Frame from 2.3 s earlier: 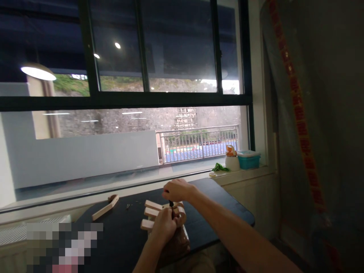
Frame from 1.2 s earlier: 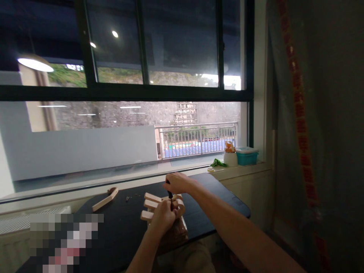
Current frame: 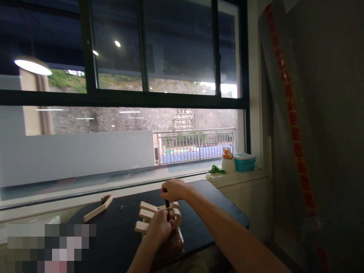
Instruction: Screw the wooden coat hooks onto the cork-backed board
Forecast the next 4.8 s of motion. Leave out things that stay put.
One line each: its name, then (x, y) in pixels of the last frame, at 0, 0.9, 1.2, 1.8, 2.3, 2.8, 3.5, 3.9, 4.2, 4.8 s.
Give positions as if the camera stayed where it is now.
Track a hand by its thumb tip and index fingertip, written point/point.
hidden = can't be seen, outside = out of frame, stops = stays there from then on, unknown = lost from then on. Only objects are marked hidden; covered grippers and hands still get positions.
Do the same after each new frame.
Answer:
right hand: (163, 195)/(163, 195) (162, 192)/(165, 193) (163, 195)/(162, 195) (158, 193)/(163, 192) (165, 193)/(169, 189) (160, 193)/(163, 195) stops

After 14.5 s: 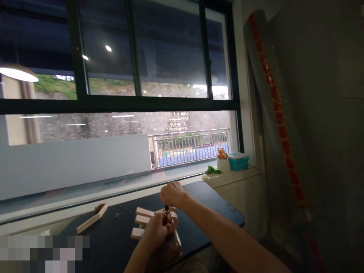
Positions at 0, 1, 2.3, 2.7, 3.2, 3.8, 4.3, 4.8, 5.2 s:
black-handled screwdriver: (167, 209) (164, 209) (165, 212) (165, 210) (166, 208) (169, 200) (165, 202) stops

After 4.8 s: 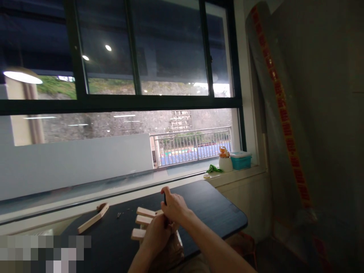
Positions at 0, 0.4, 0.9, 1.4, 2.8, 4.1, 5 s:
right hand: (164, 202)/(162, 193) (163, 202)/(161, 193) (164, 203)/(163, 194) (162, 204)/(161, 194) (159, 195)/(162, 196) stops

